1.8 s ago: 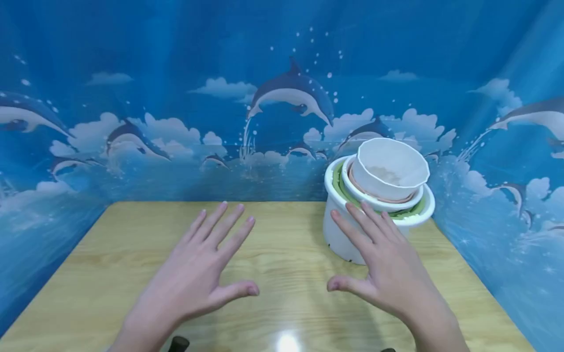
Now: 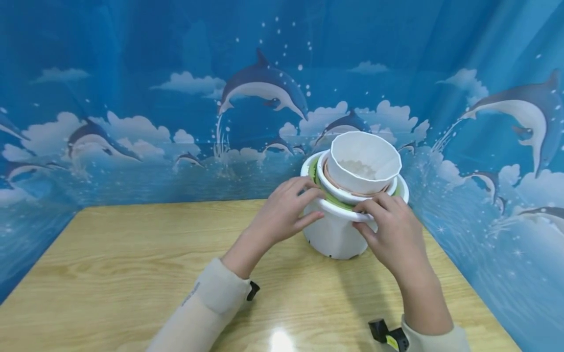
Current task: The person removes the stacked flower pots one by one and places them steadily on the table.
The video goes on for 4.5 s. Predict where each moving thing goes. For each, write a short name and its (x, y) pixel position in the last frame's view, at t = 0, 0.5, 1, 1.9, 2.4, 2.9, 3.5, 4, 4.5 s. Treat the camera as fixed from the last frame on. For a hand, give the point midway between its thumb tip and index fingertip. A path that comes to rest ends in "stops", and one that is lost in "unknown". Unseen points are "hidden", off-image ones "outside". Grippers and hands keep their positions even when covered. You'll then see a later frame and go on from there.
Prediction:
small white faceted pot: (363, 165) (354, 168) (339, 169) (305, 179) (285, 187) (269, 195) (253, 207) (247, 204) (244, 205)
peach faceted pot: (348, 191) (339, 193) (326, 198) (292, 213) (274, 225) (256, 238) (235, 254) (218, 249) (218, 249)
medium white round pot: (352, 198) (342, 200) (327, 205) (294, 219) (276, 233) (259, 245) (236, 262) (225, 260) (225, 260)
large white pot with nested green pots: (345, 217) (337, 220) (323, 225) (294, 238) (276, 250) (262, 259) (247, 275) stops
left hand: (325, 206) (316, 210) (302, 214) (271, 232) (253, 248) (239, 264) (222, 279) stops
right hand: (355, 220) (347, 223) (335, 228) (308, 242) (293, 254) (281, 267) (259, 286) (258, 237) (252, 239)

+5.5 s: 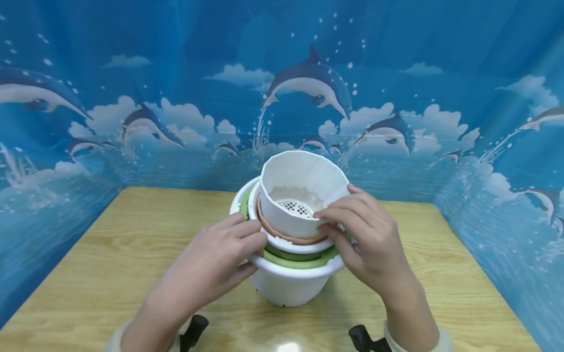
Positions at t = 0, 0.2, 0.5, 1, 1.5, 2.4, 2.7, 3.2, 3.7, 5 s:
small white faceted pot: (303, 194) (308, 189) (314, 180) (335, 166) (367, 150) (391, 156) (387, 169) (387, 189) (391, 205) (408, 201)
right hand: (317, 222) (323, 220) (331, 215) (353, 210) (383, 196) (398, 180) (392, 183) (387, 195) (386, 203) (404, 206)

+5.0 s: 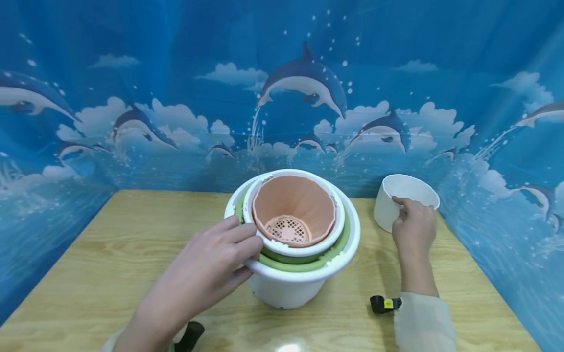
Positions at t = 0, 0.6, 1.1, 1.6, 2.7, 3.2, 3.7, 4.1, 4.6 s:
peach faceted pot: (294, 211) (294, 211) (294, 211) (291, 207) (294, 209) (299, 206) (297, 204) (297, 201) (305, 191)
right hand: (401, 205) (370, 186) (300, 248) (294, 244) (295, 239) (300, 232) (307, 232) (312, 228) (328, 219)

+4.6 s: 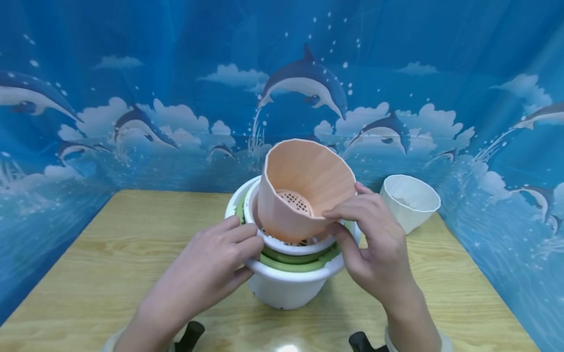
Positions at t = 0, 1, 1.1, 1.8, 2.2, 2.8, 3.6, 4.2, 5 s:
peach faceted pot: (306, 191) (324, 172) (325, 171) (354, 152) (363, 148) (372, 152) (365, 172) (357, 191) (357, 193)
right hand: (328, 219) (352, 209) (354, 209) (379, 193) (385, 185) (386, 182) (371, 186) (356, 201) (355, 207)

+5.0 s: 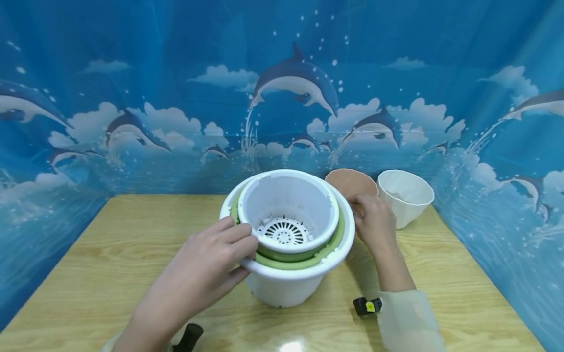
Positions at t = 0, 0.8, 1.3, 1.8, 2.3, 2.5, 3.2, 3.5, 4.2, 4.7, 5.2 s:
medium white round pot: (289, 211) (289, 211) (289, 211) (289, 211) (288, 211) (288, 210) (291, 205) (290, 204) (293, 201) (299, 193) (307, 185)
right hand: (350, 204) (352, 193) (322, 219) (295, 248) (289, 252) (290, 248) (294, 239) (293, 240) (309, 226) (317, 220) (329, 217)

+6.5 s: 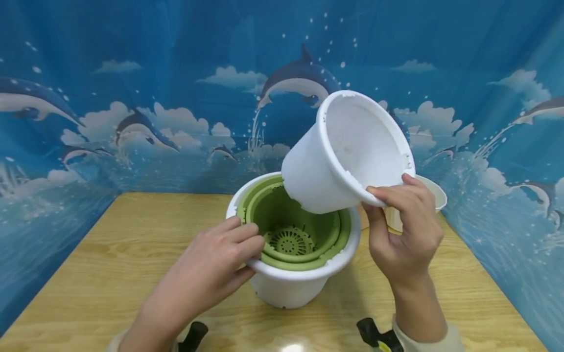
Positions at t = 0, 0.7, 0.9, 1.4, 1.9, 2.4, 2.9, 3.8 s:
medium white round pot: (348, 154) (370, 145) (375, 144) (372, 147) (347, 160) (329, 172) (320, 180) (309, 186)
large white pot with nested green pots: (293, 259) (291, 260) (291, 260) (287, 263) (280, 266) (271, 273) stops
left hand: (259, 268) (258, 269) (258, 268) (250, 274) (245, 279) (235, 287) (233, 293) (235, 294)
right hand: (371, 196) (386, 185) (387, 183) (381, 182) (360, 189) (342, 195) (331, 203) (318, 208)

